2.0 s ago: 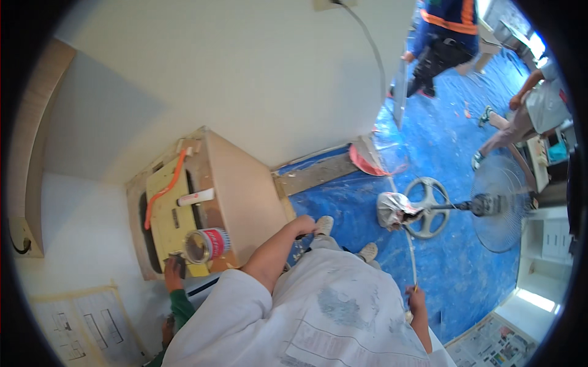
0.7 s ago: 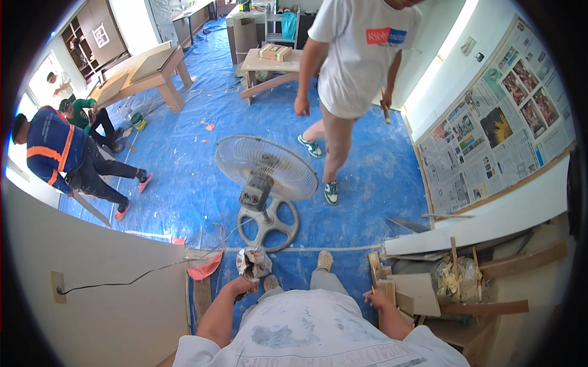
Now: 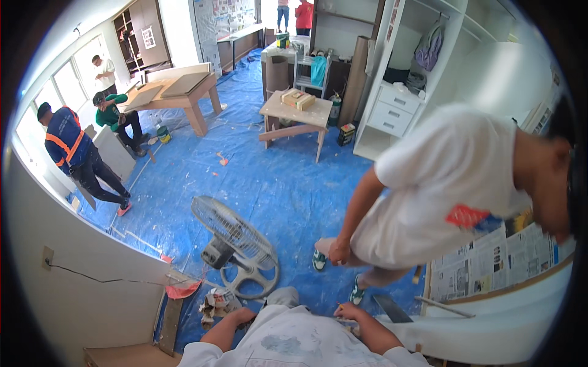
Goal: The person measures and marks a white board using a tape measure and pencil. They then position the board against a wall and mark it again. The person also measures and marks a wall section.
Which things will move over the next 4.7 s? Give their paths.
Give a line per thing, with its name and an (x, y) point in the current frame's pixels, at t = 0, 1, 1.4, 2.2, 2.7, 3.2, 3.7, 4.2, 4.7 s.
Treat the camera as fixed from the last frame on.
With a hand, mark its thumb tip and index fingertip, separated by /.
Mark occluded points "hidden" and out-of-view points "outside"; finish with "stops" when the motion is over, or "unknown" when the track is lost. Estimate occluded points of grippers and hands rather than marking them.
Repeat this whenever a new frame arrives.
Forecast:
yellow and black tape measure: (244, 324) hidden hidden hidden hidden (238, 175) (169, 168) (187, 177) (182, 174)
yellow pencil: (340, 317) (363, 211) (352, 168) (311, 127) (253, 117) (206, 112) (194, 113) (183, 114) (154, 125)
left hand: (255, 318)/(253, 320) (295, 298)/(296, 304) (300, 256)/(302, 262) (264, 204)/(266, 211) (240, 192)/(241, 198) (230, 169)/(236, 175) (167, 161)/(170, 165) (183, 171)/(188, 177) (180, 141)/(181, 145)
right hand: (333, 315)/(335, 316) (359, 214)/(360, 217) (350, 175)/(351, 177) (306, 134)/(308, 136) (270, 125)/(273, 126) (207, 114)/(209, 114) (217, 112)/(220, 112) (185, 116)/(186, 117) (156, 127)/(158, 127)

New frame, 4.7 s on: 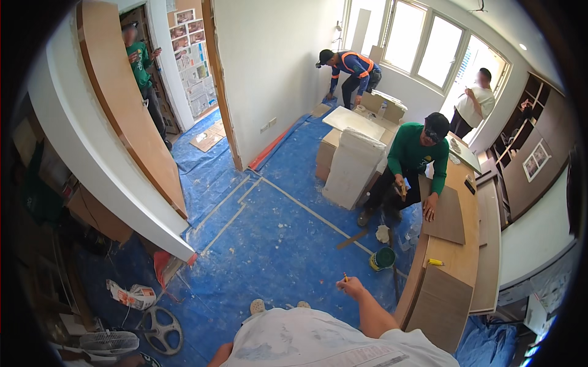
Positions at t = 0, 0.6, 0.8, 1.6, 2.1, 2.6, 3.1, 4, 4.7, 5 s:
yellow and black tape measure: (220, 328) (222, 323) (221, 324) (224, 327) (259, 276) (245, 274) (153, 262) (91, 206) (114, 183) (122, 201)
yellow pencil: (345, 278) (350, 309) (343, 305) (343, 295) (262, 262) (250, 252) (291, 174) (235, 166) (236, 175) (220, 180)
left hand: (240, 349)/(241, 346) (231, 314)/(228, 318) (231, 315)/(228, 321) (231, 315)/(229, 320) (267, 283)/(254, 263) (256, 282)/(244, 259) (162, 250)/(159, 256) (95, 200)/(92, 207) (125, 180)/(124, 182) (131, 196)/(132, 198)
right hand: (337, 283)/(338, 287) (341, 314)/(342, 317) (334, 311)/(336, 314) (334, 299)/(337, 303) (253, 272)/(254, 276) (244, 268)/(243, 268) (281, 178)/(282, 175) (235, 175)/(235, 170) (236, 184)/(237, 179) (220, 189)/(222, 186)

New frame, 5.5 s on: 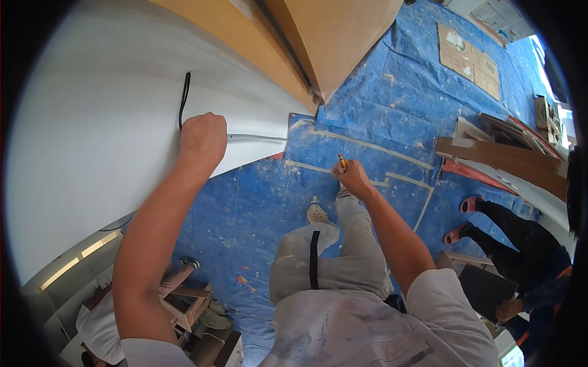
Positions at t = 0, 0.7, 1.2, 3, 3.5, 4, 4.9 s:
yellow and black tape measure: (191, 142) (220, 156) (207, 153) (202, 145) (205, 146) (208, 147) (211, 148)
yellow pencil: (343, 162) (321, 132) (282, 128) (273, 128) stops
left hand: (211, 132)/(212, 135) (220, 129)/(221, 128) (210, 126)/(214, 125) (207, 125)/(210, 121) (210, 126)/(211, 122) (213, 129)/(216, 124) (216, 126)/(217, 123)
right hand: (336, 173)/(341, 175) (309, 143)/(316, 142) (290, 117)/(276, 124) (253, 128)/(262, 126) stops

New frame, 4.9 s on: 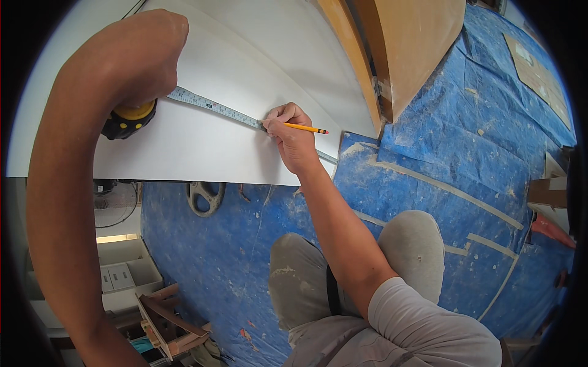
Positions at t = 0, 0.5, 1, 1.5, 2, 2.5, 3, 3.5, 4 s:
yellow and black tape measure: (130, 117) (130, 117) (138, 118) (144, 91) (186, 44) (159, 64) (156, 61) (173, 44) (160, 44)
yellow pencil: (302, 128) (301, 127) (319, 131) (396, 121) (463, 112) (346, 108) (356, 150) (354, 155) (346, 155)
left hand: (145, 72)/(150, 67) (145, 74)/(151, 67) (148, 73)/(155, 62) (154, 58)/(144, 58) (178, 30)/(172, 36) (148, 52)/(159, 48) (151, 58)/(157, 53) (157, 50)/(170, 41) (152, 45)/(164, 40)
right hand: (266, 124)/(283, 122) (267, 124)/(282, 122) (289, 117)/(304, 120) (355, 91)/(369, 95) (422, 82)/(435, 88) (354, 128)/(351, 133) (367, 153)/(358, 148) (365, 152)/(360, 152) (357, 154)/(354, 153)

